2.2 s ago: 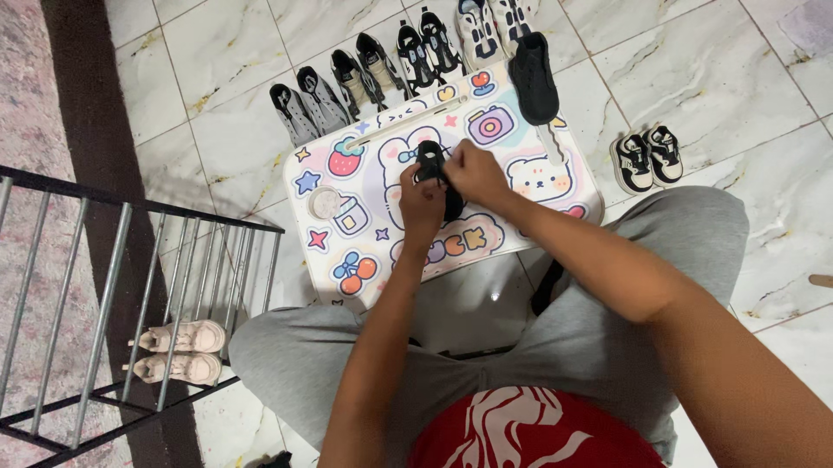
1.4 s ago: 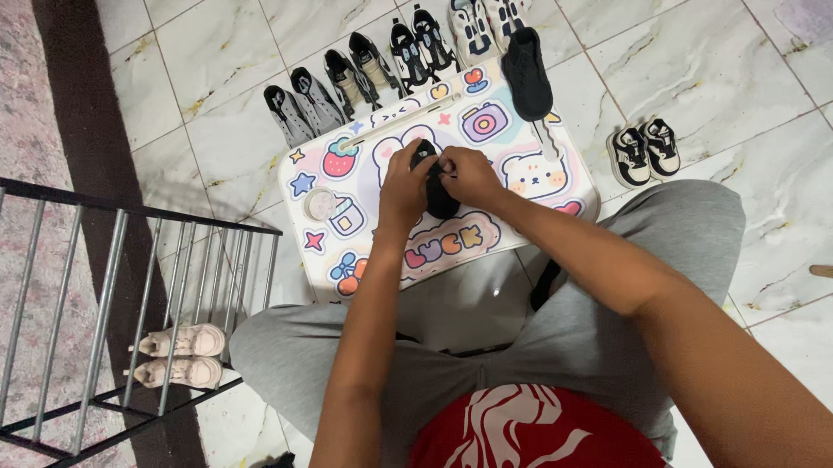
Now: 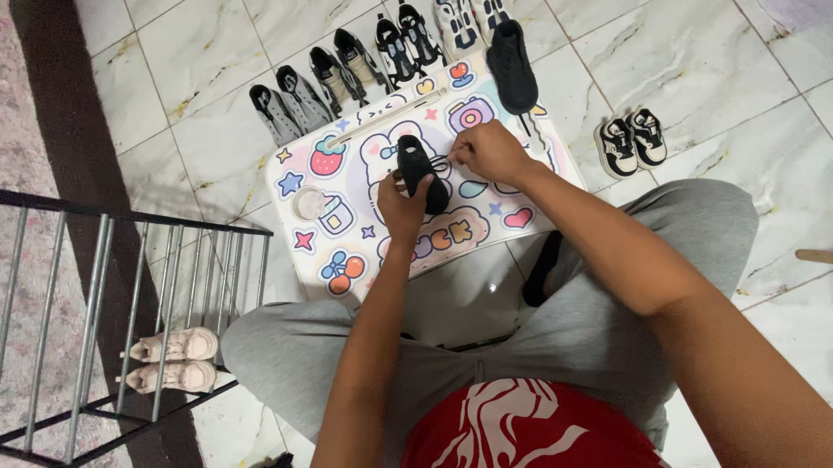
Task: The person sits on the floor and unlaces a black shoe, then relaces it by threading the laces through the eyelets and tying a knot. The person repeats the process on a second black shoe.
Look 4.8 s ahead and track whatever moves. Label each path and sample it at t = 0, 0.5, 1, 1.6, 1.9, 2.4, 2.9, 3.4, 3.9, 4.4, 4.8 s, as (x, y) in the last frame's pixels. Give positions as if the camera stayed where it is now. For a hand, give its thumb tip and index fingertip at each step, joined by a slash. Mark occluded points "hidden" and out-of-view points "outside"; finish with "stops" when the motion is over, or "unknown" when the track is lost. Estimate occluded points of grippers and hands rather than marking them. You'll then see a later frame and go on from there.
black shoelace: (440, 162) (450, 155) (471, 144) (464, 180) (438, 169) (424, 160) (441, 170) (441, 170) (412, 174) (394, 183) (412, 177)
left hand: (430, 177)/(402, 171) (429, 179)/(403, 173) (428, 179)/(402, 172) (426, 172)/(417, 161) (422, 170)/(419, 166) (413, 164)/(411, 158) (415, 171)/(415, 157) (418, 161)/(415, 157) (386, 166)/(390, 165) (318, 192)/(316, 185) (415, 175)/(408, 168)
right hand: (453, 156)/(454, 157) (496, 141)/(492, 137) (560, 110)/(558, 108) (509, 170)/(513, 162) (441, 168)/(443, 162) (427, 159)/(429, 153) (435, 153)/(435, 152) (438, 145)/(426, 134) (416, 131)/(407, 121) (437, 150)/(430, 144) (424, 173)/(419, 159)

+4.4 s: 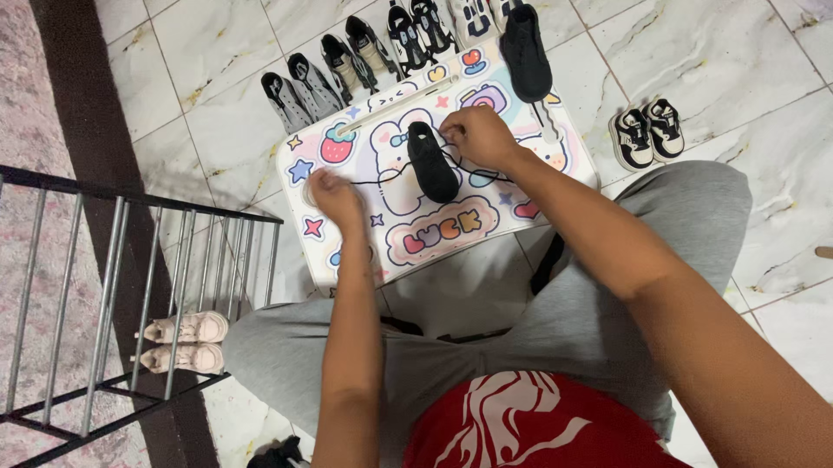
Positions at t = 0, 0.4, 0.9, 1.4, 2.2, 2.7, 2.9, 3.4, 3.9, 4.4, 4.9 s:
black shoelace: (406, 170) (425, 163) (426, 157) (428, 156) (426, 160) (434, 163) (435, 157) (426, 158) (409, 137) (400, 143) (396, 141)
left hand: (331, 179)/(329, 171) (428, 161)/(420, 154) (416, 162)/(411, 162) (381, 168)/(375, 160) (340, 184)/(335, 183) (365, 194)/(371, 191) (406, 172)/(413, 172) (421, 161)/(421, 159) (393, 125)/(389, 117) (363, 88)/(361, 74) (369, 90)/(374, 81)
right hand: (451, 136)/(443, 130) (437, 159)/(432, 146) (438, 150)/(439, 144) (453, 141)/(455, 137) (509, 115)/(515, 117) (517, 112)/(553, 97) (451, 159)/(458, 173) (430, 147)/(432, 156) (412, 124)/(414, 123) (393, 92)/(391, 88) (396, 87)/(398, 88)

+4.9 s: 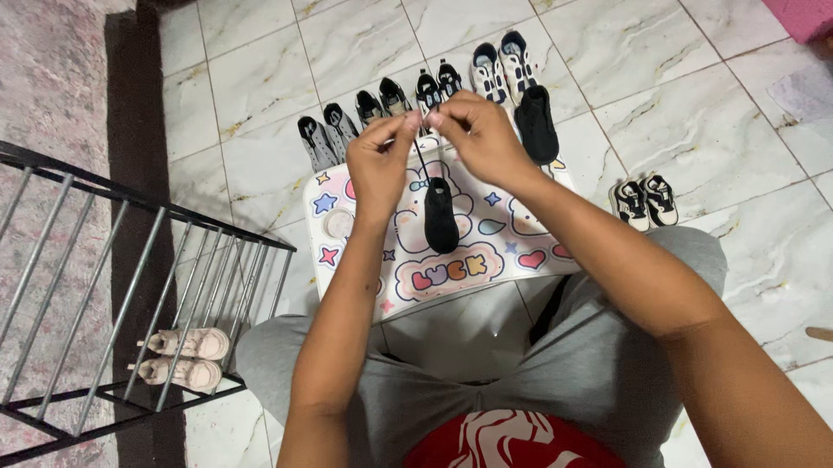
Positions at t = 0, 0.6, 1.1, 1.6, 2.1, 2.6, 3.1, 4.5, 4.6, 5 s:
black shoe: (441, 216) (441, 216) (443, 208) (445, 210) (445, 209) (448, 207) (452, 198) (449, 195) stops
black shoelace: (427, 161) (456, 195) (451, 193) (451, 193) (451, 193) (459, 187) (475, 185) (473, 182) (470, 180) (451, 182)
left hand: (411, 120)/(414, 115) (404, 192)/(401, 190) (438, 196)/(440, 184) (430, 195)/(432, 190) (427, 192)/(432, 180) (445, 204)/(440, 178) (454, 197)/(440, 186) (447, 193)/(445, 191) (439, 193)/(437, 190) (444, 188)/(440, 186)
right hand: (432, 120)/(432, 122) (497, 182)/(489, 179) (458, 187)/(448, 179) (464, 185)/(458, 180) (468, 178)/(455, 174) (465, 178)/(454, 173) (484, 177)/(479, 166) (455, 255)/(446, 222) stops

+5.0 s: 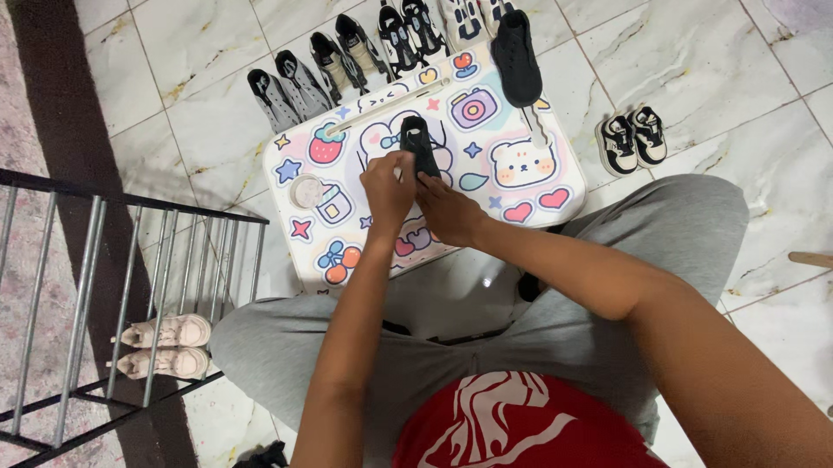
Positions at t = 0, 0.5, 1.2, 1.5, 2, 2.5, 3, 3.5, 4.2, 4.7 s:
black shoelace: (416, 151) (401, 167) (397, 171) (406, 171) (408, 167) (408, 172) (409, 174) (405, 196) (370, 186) (371, 191)
left hand: (410, 157)/(406, 155) (394, 164)/(398, 162) (394, 167)/(394, 161) (413, 167)/(409, 158) (413, 157)/(409, 160) (402, 166)/(401, 164) (410, 162)/(407, 162) (396, 163)/(396, 167) (296, 216)/(298, 217) (312, 225)/(307, 221)
right hand: (430, 224)/(418, 192) (429, 222)/(417, 192) (426, 224)/(414, 192) (428, 222)/(417, 194) (429, 223)/(417, 192) (430, 220)/(415, 191) (430, 221)/(417, 193) (431, 219)/(417, 190) (426, 201)/(425, 201) (415, 206)/(400, 188)

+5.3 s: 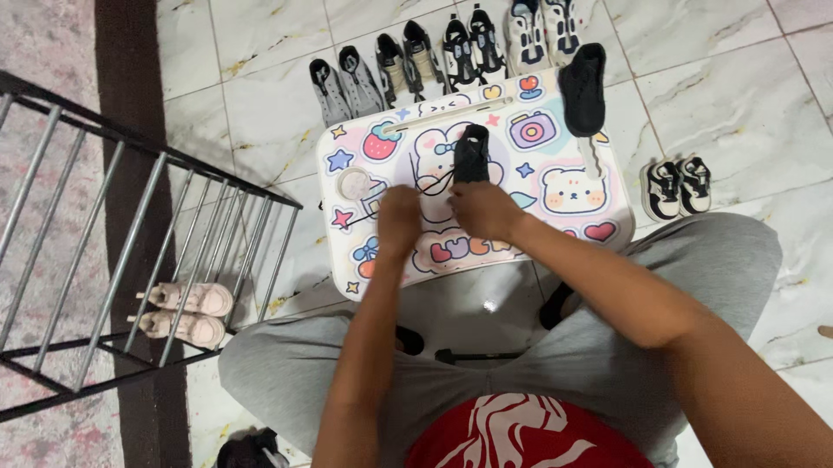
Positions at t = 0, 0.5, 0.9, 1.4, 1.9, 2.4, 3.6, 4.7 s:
left hand: (413, 202)/(417, 195) (478, 213)/(485, 197) (479, 213)/(487, 197) (479, 213)/(484, 200) (475, 214)/(487, 196) stops
right hand: (458, 216)/(456, 206) (485, 179)/(484, 170) (483, 184)/(481, 163) (484, 178)/(486, 171) (488, 169)/(489, 164) (481, 173)/(494, 161) (476, 175)/(485, 163) (489, 169)/(488, 161)

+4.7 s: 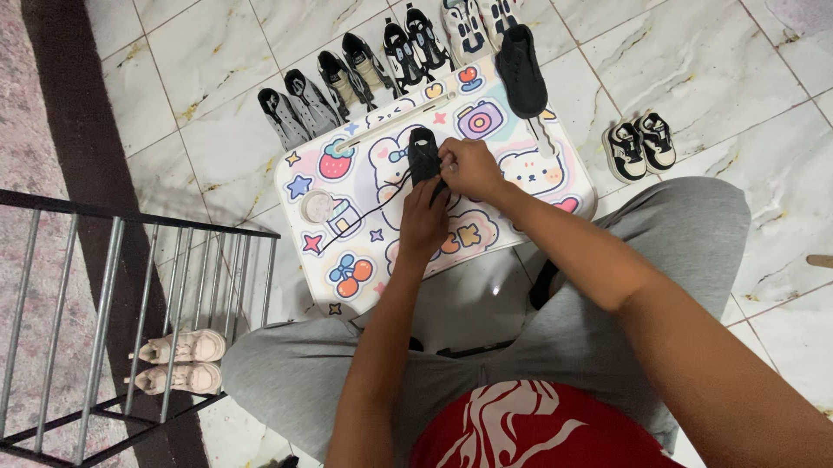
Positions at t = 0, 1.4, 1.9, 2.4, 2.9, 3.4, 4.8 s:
black shoe: (426, 165) (424, 166) (425, 165) (427, 166) (427, 170) (432, 169) (423, 199)
black shoelace: (394, 192) (395, 192) (412, 180) (422, 179) (447, 160) (454, 176) (396, 165)
left hand: (441, 209)/(447, 188) (441, 208)/(447, 188) (440, 208)/(445, 187) (442, 210)/(447, 190) (445, 206)/(445, 191) (429, 195)/(429, 187) (385, 154)/(386, 145)
right hand: (446, 165)/(443, 157) (436, 170)/(444, 163) (446, 174)/(450, 161) (467, 160)/(474, 157) (564, 129)/(571, 114) (572, 136)/(586, 129) (411, 153)/(404, 147)

